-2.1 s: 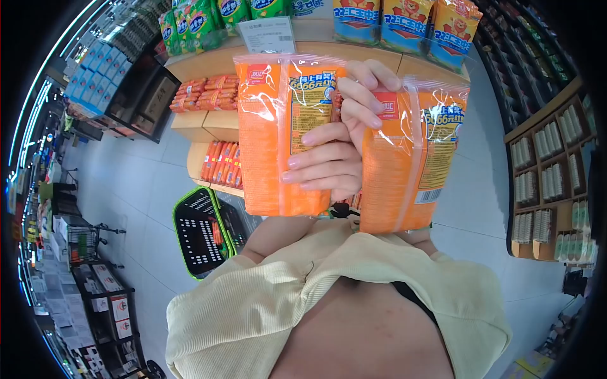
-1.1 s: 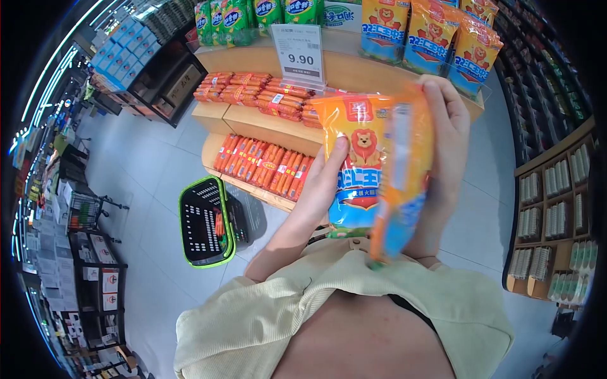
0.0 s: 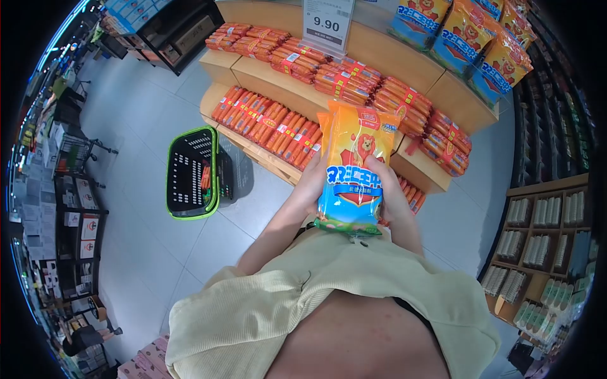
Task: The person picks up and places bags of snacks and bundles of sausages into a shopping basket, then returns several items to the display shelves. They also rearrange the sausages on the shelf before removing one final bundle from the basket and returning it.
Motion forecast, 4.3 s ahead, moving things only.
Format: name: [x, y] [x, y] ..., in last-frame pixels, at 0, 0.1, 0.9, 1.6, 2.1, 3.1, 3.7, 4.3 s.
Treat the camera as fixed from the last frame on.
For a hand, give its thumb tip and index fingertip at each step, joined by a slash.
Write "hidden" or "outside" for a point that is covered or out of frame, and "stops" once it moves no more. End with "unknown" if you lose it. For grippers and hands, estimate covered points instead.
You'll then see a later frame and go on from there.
orange and blue sausage bag: [356, 171] [353, 174] [260, 210] [200, 200] [207, 191] [206, 209] [213, 198] [211, 190]
left hand: [330, 142]/[350, 144] [323, 143]/[350, 146] [210, 206]/[233, 205] [159, 190]/[174, 191] [174, 180]/[185, 185] [177, 198]/[188, 201] [184, 186]/[194, 188] [188, 182]/[194, 187]
right hand: [369, 158]/[358, 154] [364, 161]/[352, 158] [229, 200]/[230, 202] [169, 183]/[176, 192] [184, 174]/[187, 187] [182, 195]/[194, 202] [195, 186]/[206, 189] [197, 185]/[207, 182]

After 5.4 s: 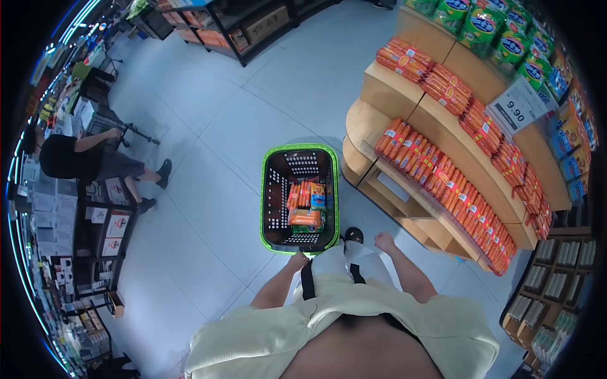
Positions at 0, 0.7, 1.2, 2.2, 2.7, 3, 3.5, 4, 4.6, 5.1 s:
left hand: [310, 260]/[307, 259] [322, 251]/[321, 248] [369, 237]/[365, 235] [436, 175]/[440, 166] [439, 173]/[442, 165] [441, 173]/[441, 166] [441, 168]/[440, 165] [444, 173]/[442, 166] [439, 172]/[440, 166] [438, 171]/[440, 166]
right hand: [374, 237]/[376, 238] [390, 264]/[389, 264] [414, 272]/[411, 273] [456, 201]/[454, 198] [460, 198]/[459, 200] [462, 196]/[462, 199] [460, 195]/[460, 198] [460, 195]/[459, 199] [462, 197]/[462, 200] [460, 204]/[461, 206]

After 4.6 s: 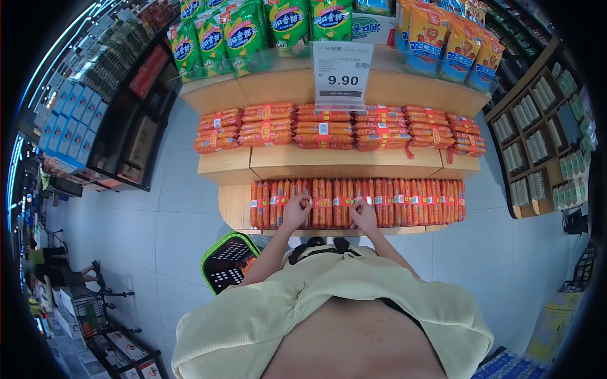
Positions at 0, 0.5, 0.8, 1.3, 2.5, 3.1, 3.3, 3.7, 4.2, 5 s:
left hand: [311, 206]/[309, 199] [309, 207]/[308, 200] [308, 212]/[308, 202] [297, 262]/[299, 258] [262, 352]/[264, 349] [241, 352]/[243, 351] [230, 350]/[232, 349] [210, 355]/[212, 355] [193, 343]/[196, 343] [154, 288]/[156, 287]
right hand: [351, 208]/[353, 210] [353, 216]/[355, 216] [349, 223]/[351, 221] [352, 230]/[353, 227] [343, 347]/[348, 346] [280, 304]/[281, 303] [286, 315]/[289, 315] [273, 347]/[279, 346] [231, 332]/[235, 334] [189, 269]/[192, 271]

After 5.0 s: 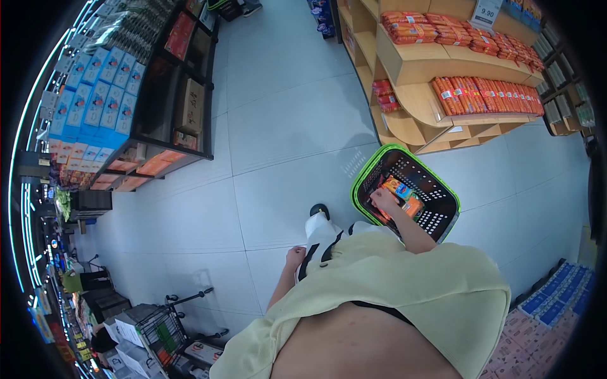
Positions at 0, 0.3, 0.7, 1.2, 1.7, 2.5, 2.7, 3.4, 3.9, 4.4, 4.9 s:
red sausage bundle: [388, 102] [388, 102] [388, 102] [388, 102] hidden hidden hidden hidden [361, 142] [366, 174] [365, 175]
left hand: [303, 249]/[302, 248] [267, 221]/[267, 222] [282, 161]/[281, 165] [335, 94]/[334, 97] [355, 76]/[353, 78] [367, 93]/[365, 94] [369, 95]/[365, 98] [375, 99]/[373, 103] [375, 130]/[371, 131] [384, 171]/[375, 167] [385, 174]/[379, 168]
right hand: [371, 194]/[372, 196] [372, 215]/[373, 221] [367, 206]/[371, 209] [376, 138]/[376, 143] [362, 132]/[362, 138] [373, 110]/[373, 114] [385, 104]/[391, 109] [383, 105]/[387, 111] [369, 134]/[368, 143] [379, 172]/[368, 174] [380, 178]/[373, 177]

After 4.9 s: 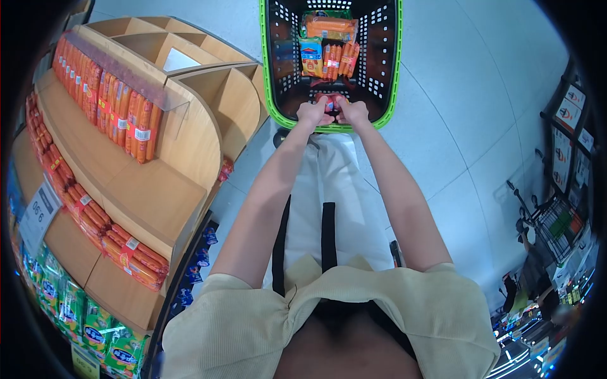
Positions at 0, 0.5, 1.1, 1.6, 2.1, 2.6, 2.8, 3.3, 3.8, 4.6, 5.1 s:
red sausage bundle: [331, 104] [317, 74] stops
red sausage bundle: hidden hidden hidden hidden [219, 214] [254, 213] [265, 201] [295, 158] [318, 115] [298, 35] [298, 35]
left hand: [328, 98]/[326, 109] [309, 136]/[310, 135] [231, 177]/[231, 181] [215, 170]/[219, 168] [232, 204]/[239, 210] [265, 204]/[262, 209] [273, 196]/[274, 196] [298, 160]/[300, 168] [316, 120]/[313, 133] [302, 134]/[301, 121] [294, 139]/[296, 130]
right hand: [338, 99]/[343, 108] [329, 127]/[329, 130] [325, 157]/[329, 158] [243, 183]/[249, 180] [235, 198]/[246, 197] [268, 203]/[270, 208] [280, 193]/[285, 192] [307, 158]/[309, 169] [323, 122]/[322, 136] [328, 138]/[331, 129] [326, 145]/[334, 136]

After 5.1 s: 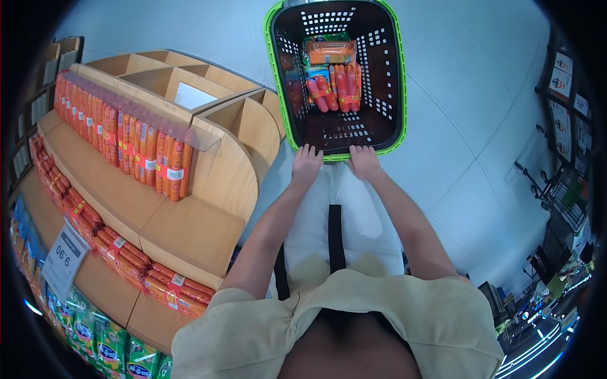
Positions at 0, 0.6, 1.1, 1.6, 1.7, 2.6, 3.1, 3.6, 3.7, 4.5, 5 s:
black shopping basket with green rim: [337, 78] [341, 77] [339, 60] [295, 30] [277, 33] [222, 32] [212, 10] outside [197, 0] [175, 11] [148, 5]
left hand: [319, 160]/[320, 151] [337, 184]/[308, 173] [345, 172]/[306, 162] [355, 119]/[312, 137] [346, 112]/[308, 134] [279, 88]/[264, 100] [268, 57]/[253, 66] [260, 23]/[250, 25] [256, 19]/[244, 25] [222, 10]/[218, 19] [173, 7]/[173, 9]
right hand: [349, 162]/[355, 152] [355, 181]/[368, 164] [373, 154]/[378, 141] [370, 82]/[366, 72] [355, 67]/[349, 59] [290, 34]/[286, 29] [282, 11]/outside [262, 5]/outside [256, 5]/outside [218, 2]/outside outside

